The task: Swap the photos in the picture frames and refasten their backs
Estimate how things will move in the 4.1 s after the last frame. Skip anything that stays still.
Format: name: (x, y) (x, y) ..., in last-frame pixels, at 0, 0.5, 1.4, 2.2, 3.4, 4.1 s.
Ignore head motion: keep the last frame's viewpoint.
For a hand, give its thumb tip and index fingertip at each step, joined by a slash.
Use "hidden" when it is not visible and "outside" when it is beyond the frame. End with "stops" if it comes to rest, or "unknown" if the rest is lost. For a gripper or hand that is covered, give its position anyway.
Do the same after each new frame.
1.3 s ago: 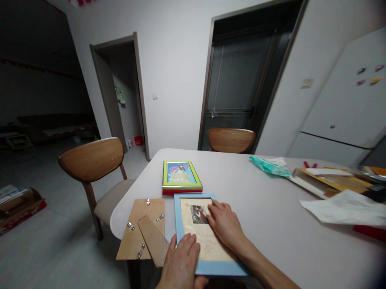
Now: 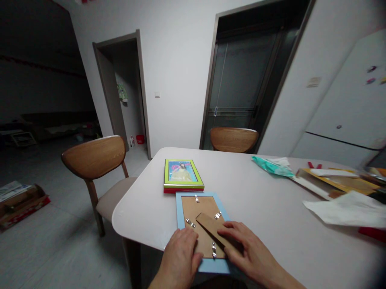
light blue picture frame: (204, 228) (195, 226) stops
brown backing board with stand: (204, 226) (194, 224) (194, 226) (190, 228) (194, 217) (193, 223)
left hand: (196, 256)/(200, 237) (197, 278)/(192, 244) (191, 278)/(188, 244) (189, 276)/(189, 247) (193, 277)/(191, 248) (190, 273)/(190, 242)
right hand: (227, 247)/(216, 234) (209, 237)/(201, 229) (209, 216)/(203, 210) (185, 197)/(187, 198) (178, 222)/(177, 227) (206, 256)/(196, 257)

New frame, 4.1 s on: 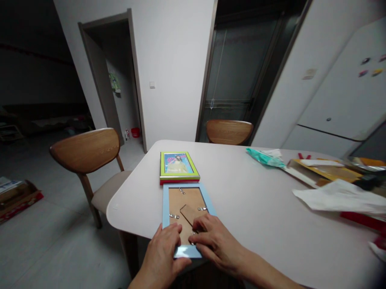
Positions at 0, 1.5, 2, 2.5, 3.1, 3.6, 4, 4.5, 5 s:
light blue picture frame: (190, 217) (206, 209) (233, 198) (243, 199) (245, 201) stops
brown backing board with stand: (189, 214) (204, 207) hidden hidden hidden hidden hidden hidden hidden
photo with beige printed back: hidden hidden (232, 197) (242, 198) stops
lime green picture frame: (178, 165) (178, 165) (178, 165) (178, 165) (182, 167) (190, 188) (189, 219) (190, 222) (189, 223)
photo of woman in yellow dress: (177, 164) (177, 164) (177, 164) (177, 164) (181, 166) (187, 186) hidden hidden hidden
left hand: (185, 261)/(186, 232) (206, 257)/(201, 249) (214, 222)/(202, 202) (202, 214)/(200, 196) (175, 192)/(176, 180) (192, 203)/(185, 182) (169, 220)/(162, 197) (163, 229)/(159, 206) (165, 225)/(163, 203)

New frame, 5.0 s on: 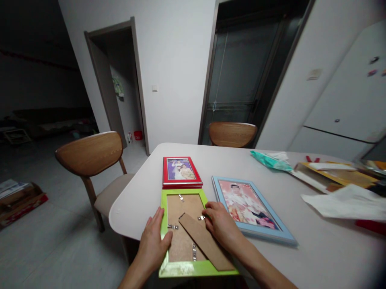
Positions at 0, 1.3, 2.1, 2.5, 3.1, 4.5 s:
brown backing board with stand: (191, 227) (187, 229) (185, 227) (188, 227) (194, 229) (146, 218)
left hand: (168, 232)/(165, 209) (166, 231)/(162, 210) (166, 232)/(163, 210) (166, 231)/(165, 210) (176, 229)/(170, 213) (139, 217)/(137, 207)
right hand: (207, 217)/(203, 221) (179, 200)/(177, 202) (194, 246)/(184, 241) (191, 254)/(188, 255) (200, 232)/(190, 221) (212, 214)/(207, 201)

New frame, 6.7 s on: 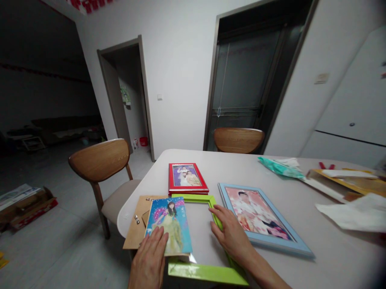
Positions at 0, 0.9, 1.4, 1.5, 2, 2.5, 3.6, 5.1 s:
brown backing board with stand: (142, 218) (142, 218) (142, 218) (142, 218) (142, 218) (142, 218) (142, 218) (200, 225)
photo of woman in yellow dress: (169, 226) (187, 214) (206, 231) (205, 230) (207, 228) (206, 228) (204, 232) hidden
left hand: (159, 251)/(169, 233) (174, 225)/(176, 215) (186, 257)/(187, 232) (187, 260)/(189, 235) (188, 262)/(192, 238) (189, 263)/(192, 240) (184, 263)/(189, 239) (197, 263)/(197, 241)
right hand: (213, 221)/(208, 208) (209, 211)/(198, 208) (217, 215)/(208, 208) (213, 214)/(205, 207) (215, 211)/(208, 203) (214, 210)/(207, 207) (212, 214)/(214, 207) (220, 251)/(208, 237)

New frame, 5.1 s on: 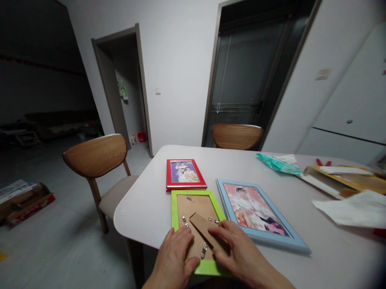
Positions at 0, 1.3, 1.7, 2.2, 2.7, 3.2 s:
left hand: (194, 260)/(195, 238) (196, 280)/(191, 252) (195, 280)/(190, 258) (197, 278)/(190, 261) (198, 282)/(190, 264) (196, 282)/(190, 263)
right hand: (218, 248)/(206, 233) (216, 220)/(209, 221) (207, 248)/(197, 249) (206, 263)/(198, 263) (179, 225)/(180, 232) (178, 228)/(176, 235)

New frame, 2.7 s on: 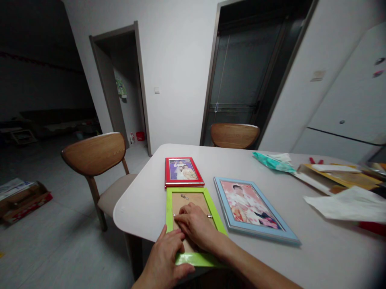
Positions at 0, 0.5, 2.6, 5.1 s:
lime green picture frame: (194, 222) (194, 222) (224, 208) (250, 204)
photo of woman in yellow dress: hidden hidden (226, 207) (250, 202)
red picture frame: (183, 170) (183, 170) (183, 170) (188, 220)
right hand: (177, 220)/(178, 227) (176, 223)/(174, 230) (242, 203)/(232, 192) (172, 254)/(172, 249)

